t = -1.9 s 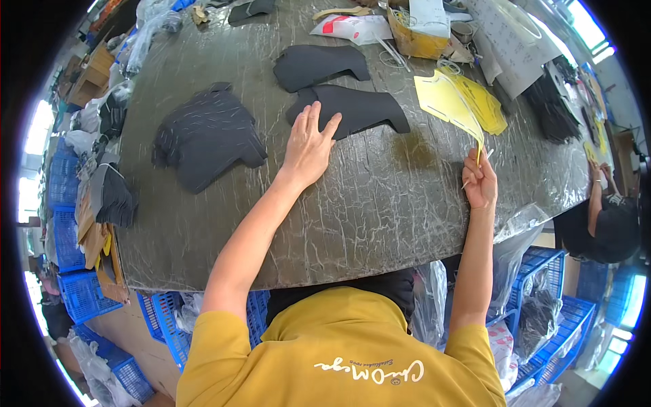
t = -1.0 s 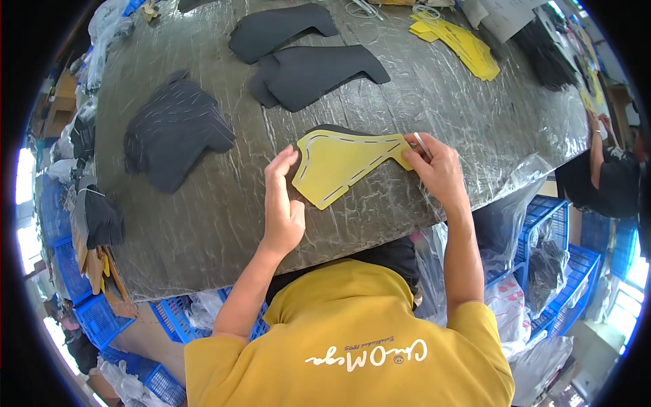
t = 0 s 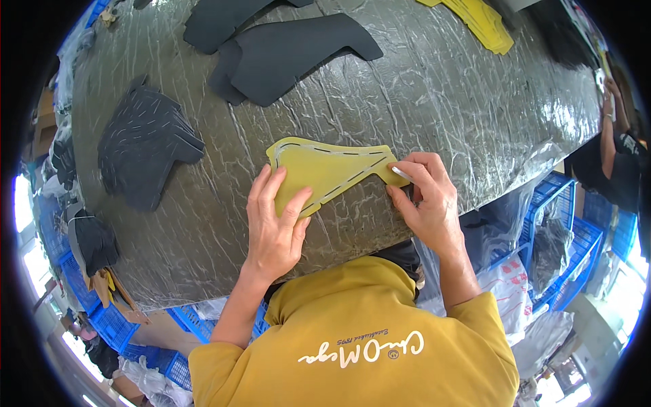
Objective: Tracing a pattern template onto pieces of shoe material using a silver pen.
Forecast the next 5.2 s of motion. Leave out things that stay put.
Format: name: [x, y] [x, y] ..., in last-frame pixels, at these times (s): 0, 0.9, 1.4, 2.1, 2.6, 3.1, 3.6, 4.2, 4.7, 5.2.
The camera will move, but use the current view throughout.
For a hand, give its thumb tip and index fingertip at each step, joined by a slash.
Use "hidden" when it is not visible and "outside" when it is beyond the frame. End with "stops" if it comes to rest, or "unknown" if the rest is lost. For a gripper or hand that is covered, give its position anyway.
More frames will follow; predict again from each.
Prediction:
yellow slotted pattern template: [320, 171] [322, 169] [322, 147] [322, 147] [323, 146] [326, 145] [329, 146] [332, 144] [330, 144] [327, 143]
silver pen: [403, 174] [400, 163] [403, 148] [404, 154] [408, 152] [411, 157] [412, 151] [342, 194] [381, 163] [407, 146]
left hand: [302, 215]/[304, 188] [302, 220]/[321, 196] [306, 198]/[326, 174] [303, 198]/[325, 173] [291, 187]/[325, 171] [288, 183]/[330, 160] [291, 183]/[333, 157] [302, 183]/[335, 153] [296, 182]/[336, 152] [296, 183]/[334, 153]
right hand: [392, 189]/[396, 166] [392, 184]/[387, 146] [396, 156]/[393, 133] [398, 159]/[392, 136] [401, 158]/[394, 134] [399, 162]/[396, 139] [398, 157]/[396, 142] [322, 195]/[318, 190] [358, 162]/[361, 160] [387, 142]/[388, 142]

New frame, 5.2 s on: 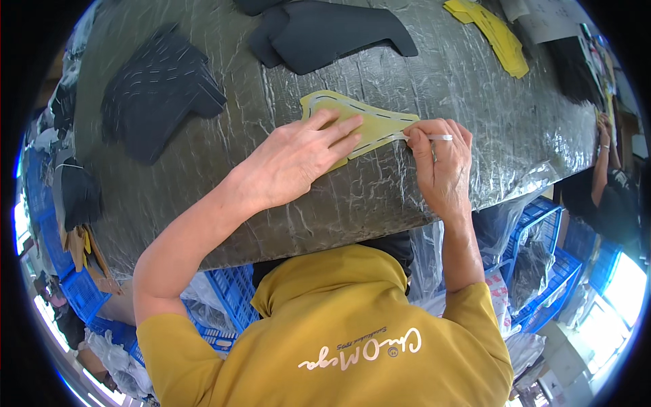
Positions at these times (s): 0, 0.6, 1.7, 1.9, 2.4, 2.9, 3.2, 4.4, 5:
yellow slotted pattern template: [351, 122] [352, 125] [341, 123] [340, 123] [341, 122] [338, 122] [335, 122] [341, 125] [345, 124]
silver pen: [429, 137] [436, 132] [328, 118] [339, 101] [347, 87] [357, 83] [361, 88] [430, 118] [445, 121]
left hand: [311, 157]/[356, 133] [312, 154]/[352, 135] [351, 173]/[363, 145] [352, 169]/[362, 143] [352, 173]/[357, 146] unknown
right hand: [411, 131]/[412, 131] [427, 124]/[426, 126] [319, 126]/[320, 125] [329, 101]/[335, 104] [331, 91]/[336, 89] [339, 85]/[344, 86] [344, 88]/[349, 87] [415, 113]/[415, 114] [439, 114]/[438, 117]

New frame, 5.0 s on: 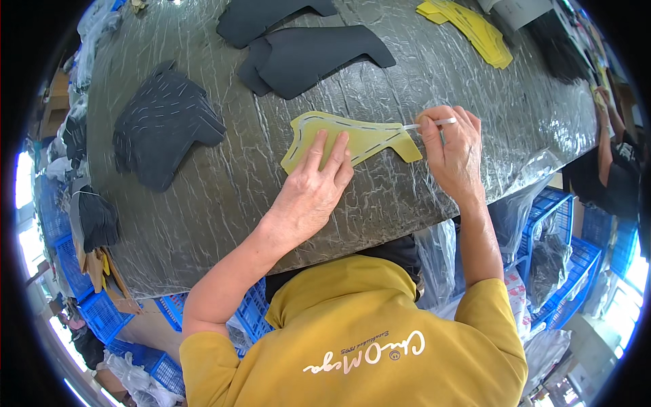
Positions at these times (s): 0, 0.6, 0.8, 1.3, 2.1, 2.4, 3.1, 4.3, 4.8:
yellow slotted pattern template: [337, 140] [334, 141] [334, 140] [336, 141] [498, 43] [453, 47] [443, 50] [345, 158] [343, 159]
silver pen: [429, 124] [397, 121] [400, 122] [418, 121] [477, 128] [478, 133] [483, 121] [426, 152] [420, 162]
black shoe material piece: hidden hidden hidden hidden [337, 144] [301, 149] [173, 151] stops
left hand: [320, 182]/[341, 151] [324, 183]/[341, 152] [325, 182]/[342, 153] [323, 182]/[342, 153] [296, 171]/[287, 144] [253, 180]/[235, 157] [316, 93]/[321, 60] [325, 205]/[326, 167] [324, 203]/[328, 170]
right hand: [422, 119]/[422, 121] [384, 119]/[385, 120] [389, 119]/[389, 120] [417, 124]/[417, 118] [489, 107]/[481, 98] [490, 110]/[482, 102] [489, 106]/[479, 101] [413, 152]/[416, 136] [405, 178]/[412, 154]

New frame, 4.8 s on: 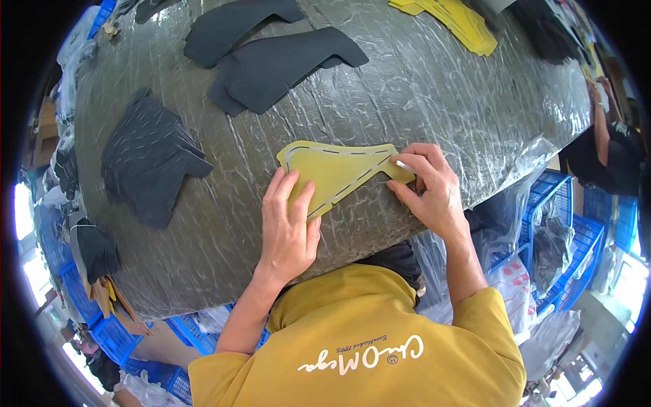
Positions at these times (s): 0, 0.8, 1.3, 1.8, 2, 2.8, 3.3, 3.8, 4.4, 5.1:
yellow slotted pattern template: [325, 171] [326, 170] [327, 168] [327, 158] [325, 158] [331, 158] [336, 158] [334, 158] stops
silver pen: [406, 166] [408, 168] [408, 168] [407, 168] [403, 169] [402, 166] [427, 145] [343, 203] [382, 172] [410, 151]
left hand: [311, 217]/[311, 185] [314, 221]/[327, 194] [315, 220]/[332, 196] [307, 209]/[327, 185] [308, 209]/[326, 183] [299, 193]/[328, 175] [302, 190]/[337, 165] [306, 194]/[338, 165] [302, 190]/[338, 166] [315, 199]/[337, 169]
right hand: [391, 183]/[397, 158] [393, 176]/[395, 156] [394, 173]/[396, 157] [396, 173]/[395, 156] [396, 173]/[391, 155] [400, 168]/[388, 150] [404, 159]/[400, 147] [330, 208]/[330, 201] [361, 172]/[366, 172] [393, 148]/[395, 149]

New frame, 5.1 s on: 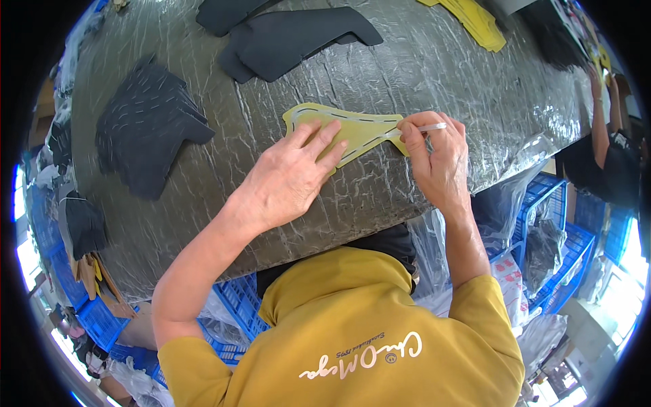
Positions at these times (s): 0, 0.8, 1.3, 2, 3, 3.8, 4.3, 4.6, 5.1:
silver pen: [419, 129] [433, 117] [320, 127] [316, 97] [355, 102] [403, 116] [422, 119] [431, 117] [411, 123]
left hand: [317, 173]/[343, 144] [324, 169]/[340, 145] [340, 172]/[352, 148] [344, 174]/[349, 155] [337, 172]/[345, 150] [328, 172]/[340, 146] stops
right hand: [402, 126]/[404, 127] [425, 111]/[424, 112] [314, 130]/[316, 128] [305, 102]/[310, 105] [344, 102]/[345, 104] [386, 113]/[388, 114] [413, 114]/[412, 117] [426, 110]/[422, 112] [410, 124]/[407, 114]

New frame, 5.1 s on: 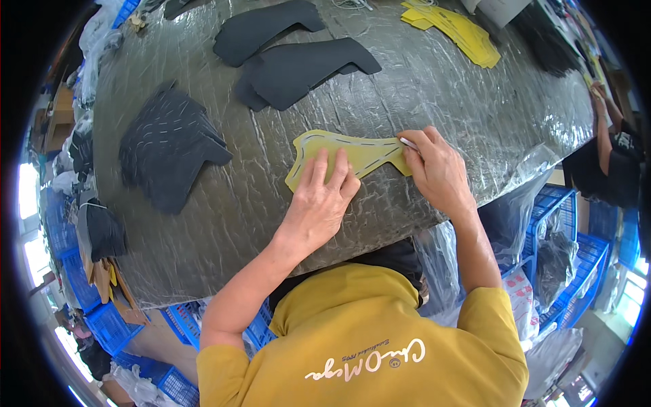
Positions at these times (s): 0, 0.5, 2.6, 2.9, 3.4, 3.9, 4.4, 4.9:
yellow slotted pattern template: [339, 157] [397, 35] [399, 27] [390, 31] [406, 37] [343, 160] [342, 162] [341, 179]
silver pen: [410, 144] [488, 82] [453, 84] [452, 80] [452, 95] [429, 134] [414, 148] [413, 178]
black shoe material piece: hidden [342, 160] [178, 173] stops
black shoe material piece: [300, 71] [300, 71] [291, 68] [312, 106] [330, 125] [343, 164] [343, 170] [343, 175]
left hand: [334, 191]/[345, 167] [299, 181]/[285, 156] [300, 101]/[292, 66] [304, 141]/[311, 103] [316, 167]/[317, 129] [294, 207]/[290, 164] [320, 205]/[322, 179] [324, 222]/[328, 198]
right hand: [409, 145]/[406, 137] [470, 73]/[463, 65] [454, 65]/[447, 58] [454, 64]/[446, 58] [447, 78]/[438, 72] [409, 140]/[411, 130] [402, 153]/[402, 143] [404, 185]/[408, 166]

